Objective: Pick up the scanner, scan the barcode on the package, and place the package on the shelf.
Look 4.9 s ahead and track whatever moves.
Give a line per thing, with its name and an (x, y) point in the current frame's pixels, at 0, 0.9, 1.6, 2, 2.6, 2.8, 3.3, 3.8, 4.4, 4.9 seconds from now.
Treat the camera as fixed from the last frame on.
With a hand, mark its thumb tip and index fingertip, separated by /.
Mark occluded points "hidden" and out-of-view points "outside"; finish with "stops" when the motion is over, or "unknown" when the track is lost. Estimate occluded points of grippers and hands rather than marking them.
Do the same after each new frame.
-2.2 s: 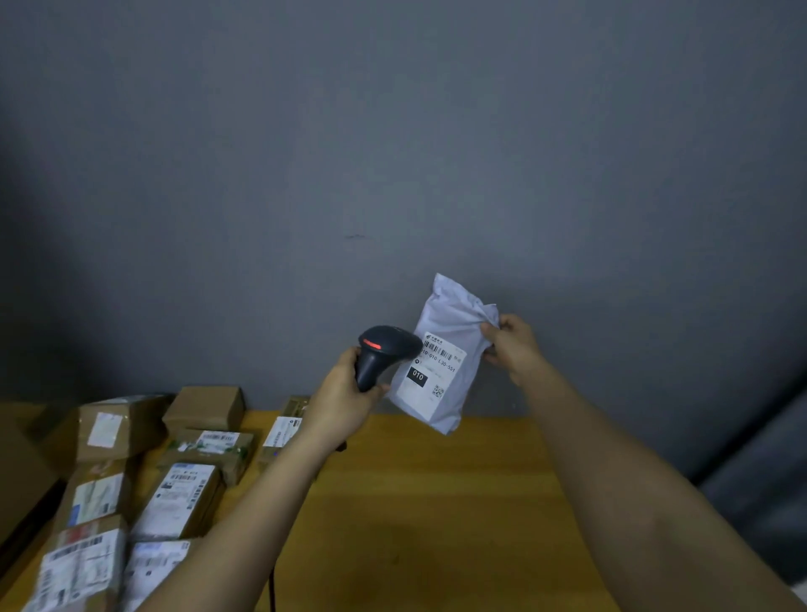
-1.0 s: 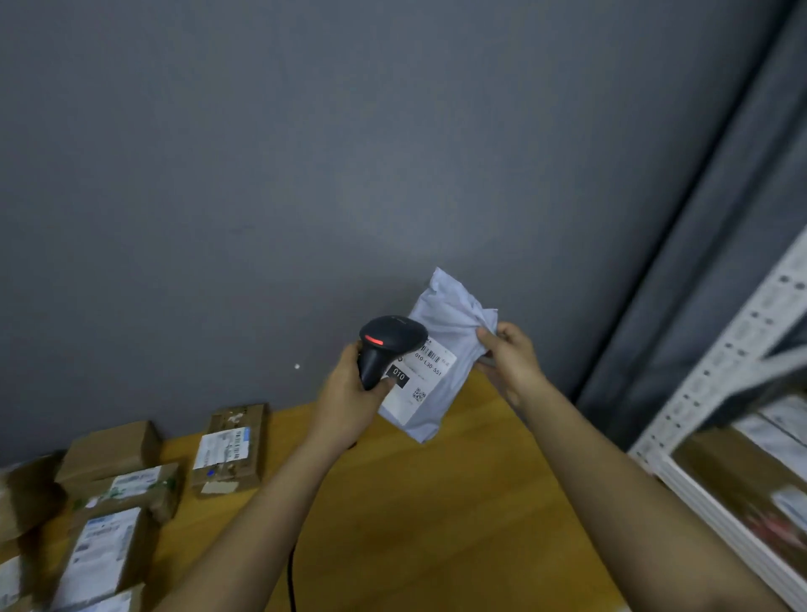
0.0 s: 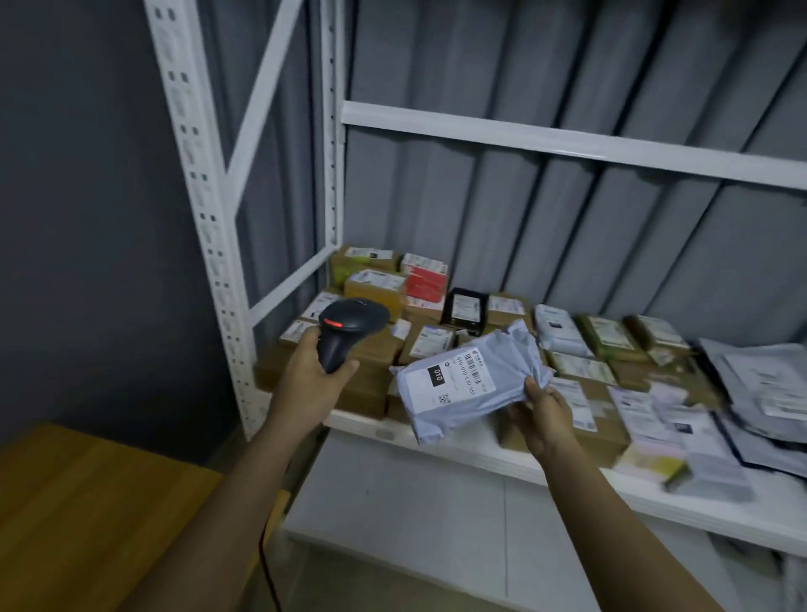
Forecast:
black barcode scanner: (345, 326) (379, 275) (378, 285) (335, 337) outside outside hidden hidden outside outside
white plastic mailer bag: (473, 381) (462, 285) (443, 297) (453, 296) hidden hidden hidden hidden hidden hidden
left hand: (357, 360)/(339, 334) (390, 294)/(376, 280) (390, 302)/(374, 289) (353, 359)/(334, 346) outside outside unknown
right hand: (525, 382)/(523, 379) (492, 297)/(493, 297) (443, 315)/(442, 310) (397, 326)/(386, 324) (165, 549)/(145, 561) outside outside unknown

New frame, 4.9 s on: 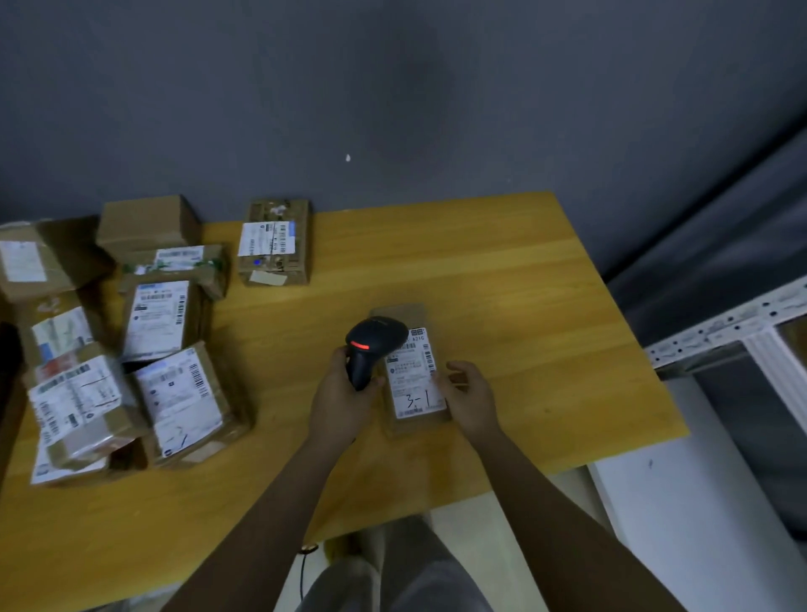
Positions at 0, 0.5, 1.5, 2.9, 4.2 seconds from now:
black barcode scanner: (369, 344) (365, 332) (362, 227) (397, 204) outside
cardboard box marked 3-1: (411, 370) (409, 370) (465, 269) (497, 212) outside
left hand: (379, 377)/(363, 351) (387, 363)/(363, 340) (387, 277)/(358, 234) (417, 261)/(392, 210) outside
right hand: (436, 372)/(446, 363) (425, 384)/(430, 385) (470, 289)/(501, 268) (498, 235)/(536, 214) outside

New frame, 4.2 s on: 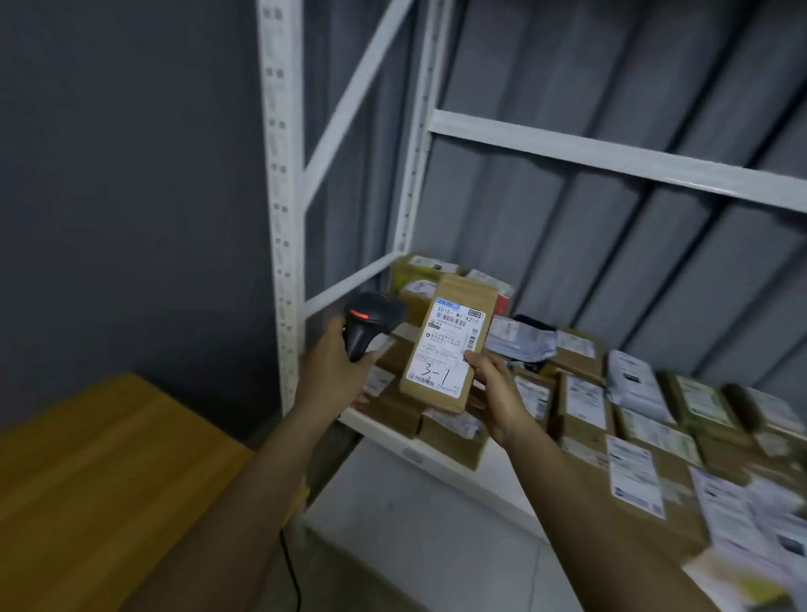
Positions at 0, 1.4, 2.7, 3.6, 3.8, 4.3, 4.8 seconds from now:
black barcode scanner: (368, 318) (534, 305) (493, 307) outside outside hidden hidden
cardboard box marked 3-1: (449, 343) (584, 333) (570, 314) hidden hidden hidden hidden
left hand: (376, 350)/(358, 320) (537, 326)/(527, 311) (506, 326)/(488, 309) (28, 464)/outside outside unknown
right hand: (464, 355)/(467, 353) (599, 322)/(597, 328) (556, 325)/(555, 299) (114, 429)/(101, 432) outside outside outside

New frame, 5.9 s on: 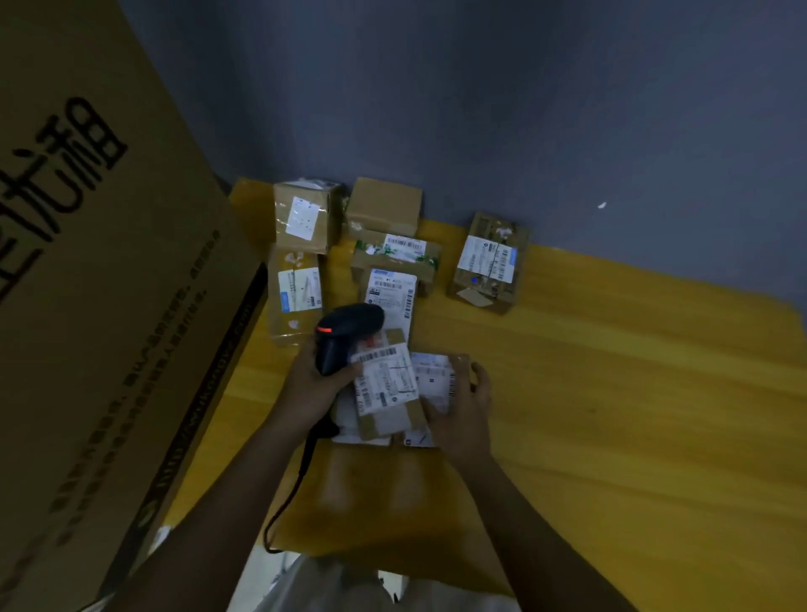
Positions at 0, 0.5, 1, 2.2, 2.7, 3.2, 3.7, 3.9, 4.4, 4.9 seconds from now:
black barcode scanner: (342, 332) (406, 335) (327, 306) (300, 269) (272, 234) (356, 247) (408, 272) (413, 284) (421, 253) (495, 195)
cardboard box marked 2-2: (308, 215) (308, 215) (308, 215) (308, 215) (318, 213) (433, 261) (447, 304) (450, 321) (481, 301) (574, 245)
small box with red-marked tape: (385, 384) (482, 385) (541, 380) (554, 381) stops
long box with full white label: (356, 423) (442, 409) (477, 388) (508, 428) stops
cardboard box marked 7-1: (432, 399) (526, 408) (570, 396) (583, 394) stops
flat box with blue-and-white label: (298, 294) (298, 294) (298, 294) (351, 291) (396, 362) stops
small box with green-printed tape: (396, 257) (396, 257) (396, 257) (408, 252) (506, 294) stops
left hand: (361, 361)/(343, 327) (423, 364)/(403, 332) (348, 337)/(327, 311) (318, 296)/(302, 272) (291, 261)/(274, 247) (370, 280)/(357, 258) (430, 303)/(410, 281) (437, 319)/(417, 292) (442, 302)/(428, 263) (507, 249)/(488, 194)
right hand: (418, 392)/(455, 356) (418, 429)/(450, 365) (448, 391)/(475, 335) (378, 261)/(374, 218) (325, 263)/(321, 195) (435, 311)/(438, 247) (449, 346)/(450, 318) (464, 314)/(476, 307) (485, 311)/(478, 296) (567, 256)/(619, 237)

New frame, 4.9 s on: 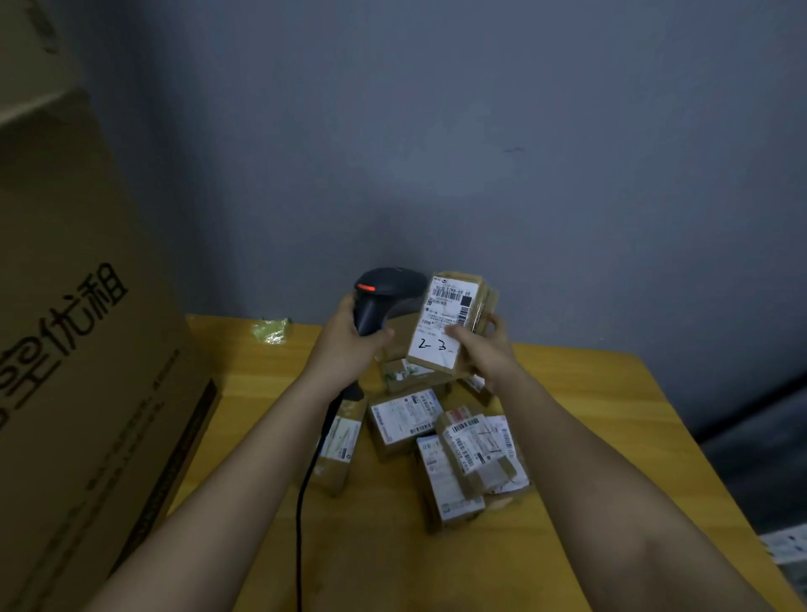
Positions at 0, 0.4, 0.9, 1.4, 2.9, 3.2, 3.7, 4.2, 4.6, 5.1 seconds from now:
black barcode scanner: (382, 294) (406, 313) (413, 315) (535, 337) hidden hidden hidden outside outside outside
cardboard box marked 2-2: (451, 324) (455, 330) (464, 335) (596, 381) hidden hidden hidden hidden hidden hidden
left hand: (395, 324)/(379, 294) (411, 346)/(400, 314) (419, 349)/(408, 317) (538, 377)/(527, 347) unknown
right hand: (446, 330)/(480, 316) (449, 337)/(481, 321) (459, 343)/(492, 327) (593, 388)/(616, 388) unknown

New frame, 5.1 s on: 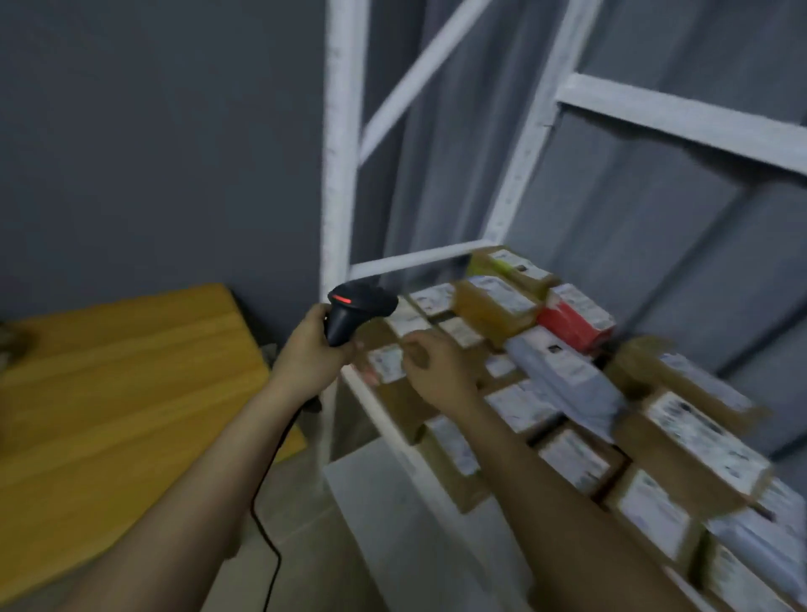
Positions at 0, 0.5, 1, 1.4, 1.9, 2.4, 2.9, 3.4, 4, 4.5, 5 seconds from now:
black barcode scanner: (354, 307) outside outside outside outside outside outside outside outside outside outside
left hand: (356, 342)/(343, 319) outside outside outside outside outside outside outside outside outside outside
right hand: (406, 358)/(400, 353) (56, 363)/(52, 362) outside outside outside outside outside outside outside outside outside

